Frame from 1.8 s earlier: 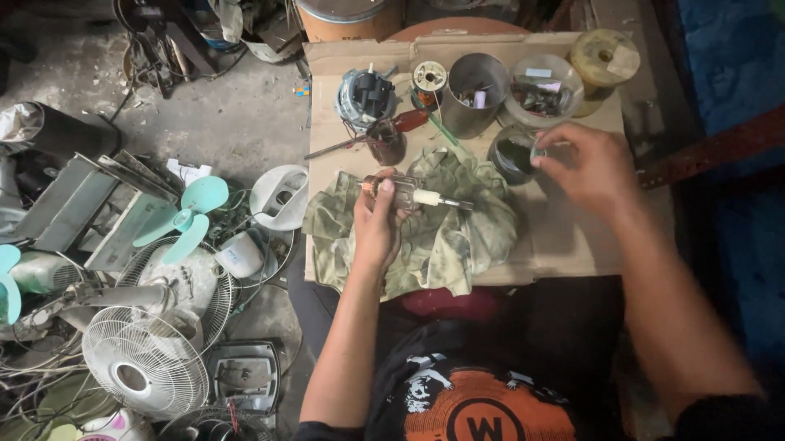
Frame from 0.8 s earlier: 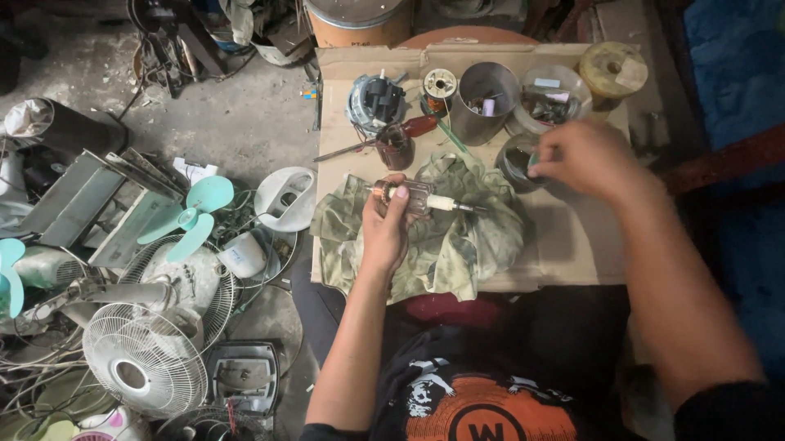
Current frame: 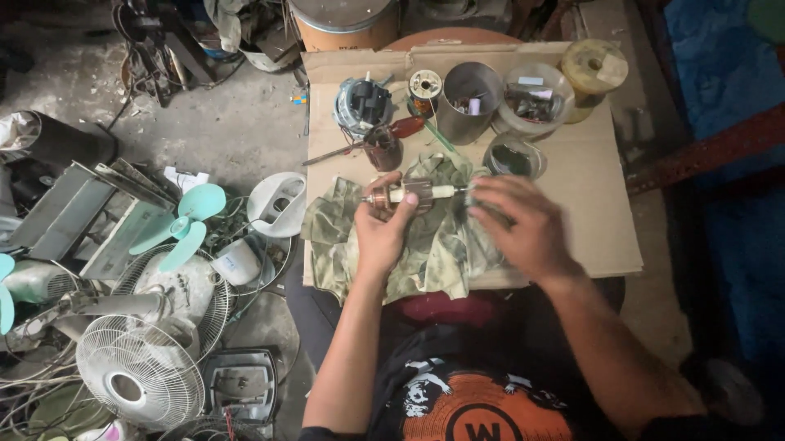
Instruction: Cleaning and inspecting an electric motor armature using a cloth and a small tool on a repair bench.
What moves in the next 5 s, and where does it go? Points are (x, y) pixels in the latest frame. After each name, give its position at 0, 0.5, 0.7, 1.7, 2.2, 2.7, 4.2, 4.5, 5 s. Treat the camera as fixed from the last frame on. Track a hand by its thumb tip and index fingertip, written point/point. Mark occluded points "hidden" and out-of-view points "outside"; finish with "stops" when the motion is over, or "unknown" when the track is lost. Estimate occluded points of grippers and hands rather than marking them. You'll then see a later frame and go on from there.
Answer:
motor armature with white sleeve: (420, 194) (420, 199) (421, 201) (427, 242) (442, 242) (438, 242) (444, 249) stops
small green sandpaper piece: (472, 194) (476, 190) (480, 187) (477, 222) (480, 226) (481, 210) (481, 207) (472, 219) (468, 225)
left hand: (410, 203)/(393, 182) (419, 211)/(401, 189) (421, 211)/(402, 190) (438, 267)/(425, 238) (475, 252)/(437, 234) (458, 259)/(437, 228) (465, 261)/(436, 242) stops
right hand: (470, 206)/(470, 194) (471, 202)/(477, 192) (476, 195)/(481, 186) (475, 225)/(473, 212) (473, 232)/(476, 219) (475, 221)/(483, 202) (486, 216)/(490, 219) (475, 235)/(479, 237) (473, 239)/(476, 243)

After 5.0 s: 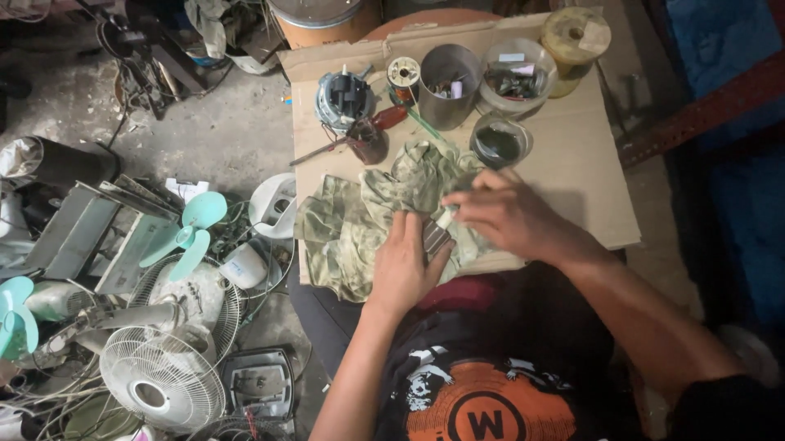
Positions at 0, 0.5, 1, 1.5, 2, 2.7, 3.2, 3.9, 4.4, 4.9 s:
motor armature with white sleeve: (433, 235) (434, 233) (434, 234) (433, 234) (430, 232) (420, 228) (408, 222) (409, 223) (402, 226) (407, 218)
small green sandpaper piece: (454, 208) (455, 204) (459, 201) (458, 201) (478, 183) (484, 161) (492, 142) (494, 144) (495, 146) (512, 134)
left hand: (452, 250)/(425, 228) (453, 249)/(426, 228) (453, 247)/(426, 228) (454, 247)/(425, 226) (449, 244)/(420, 217) (438, 232)/(417, 216) (408, 219)/(411, 210) (406, 219)/(409, 212) (429, 235)/(403, 214) (428, 219)/(416, 205)
right hand: (459, 222)/(463, 225) (462, 217)/(464, 221) (465, 213)/(466, 217) (464, 215)/(468, 218) (481, 200)/(488, 203) (486, 173)/(490, 162) (502, 145)/(493, 142) (497, 145)/(493, 147) (506, 150)/(496, 138) (513, 142)/(504, 126)

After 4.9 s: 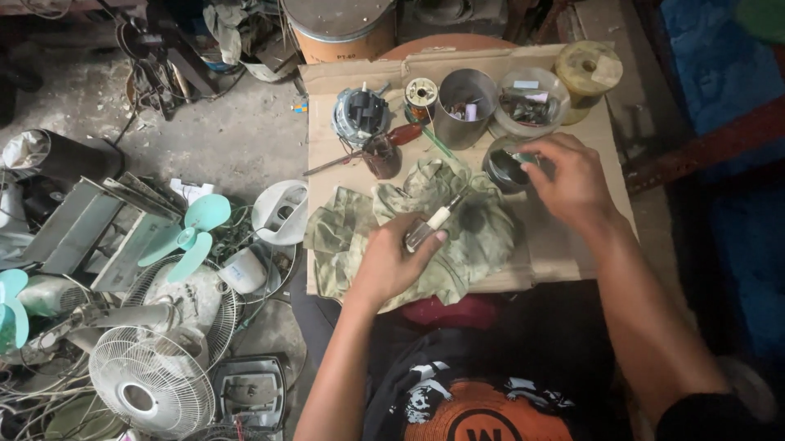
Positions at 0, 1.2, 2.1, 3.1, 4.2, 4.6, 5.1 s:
small green sandpaper piece: (526, 158) (445, 203) (455, 192) (454, 182) (458, 199) (455, 200) (454, 208)
left hand: (443, 236)/(429, 222) (436, 233)/(419, 223) (434, 230)/(420, 222) (429, 223)/(419, 221) (448, 257)/(419, 230) (437, 256)/(418, 228) (440, 259)/(422, 229)
right hand: (527, 166)/(519, 149) (450, 211)/(446, 212) (455, 198)/(454, 199) (457, 187)/(455, 187) (458, 204)/(462, 205) (455, 207)/(460, 211) (459, 214)/(460, 217)

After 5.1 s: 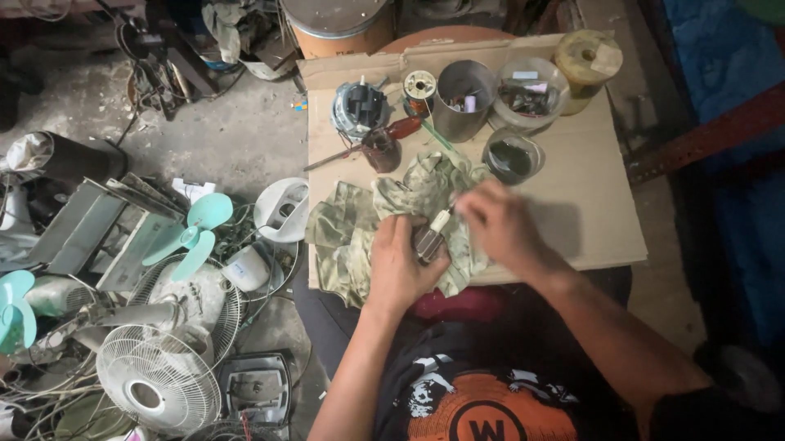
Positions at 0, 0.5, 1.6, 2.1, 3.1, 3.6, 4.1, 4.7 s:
motor armature with white sleeve: (429, 239) (428, 240) (422, 239) (423, 238) (422, 237) (416, 224) (419, 222) (434, 231)
small green sandpaper piece: (455, 200) (472, 190) (458, 184) (453, 201) (451, 164) (444, 163) stops
left hand: (441, 251)/(423, 221) (441, 252)/(423, 224) (439, 247)/(420, 220) (439, 249)/(419, 221) (442, 245)/(412, 219) (434, 227)/(414, 223) (429, 222)/(420, 214) (457, 241)/(437, 212)
right hand: (459, 207)/(461, 209) (472, 194)/(470, 193) (468, 184)/(457, 184) (464, 199)/(451, 201) (459, 169)/(449, 165) (479, 216)/(475, 204) (496, 187)/(482, 178) (466, 205)/(460, 186)

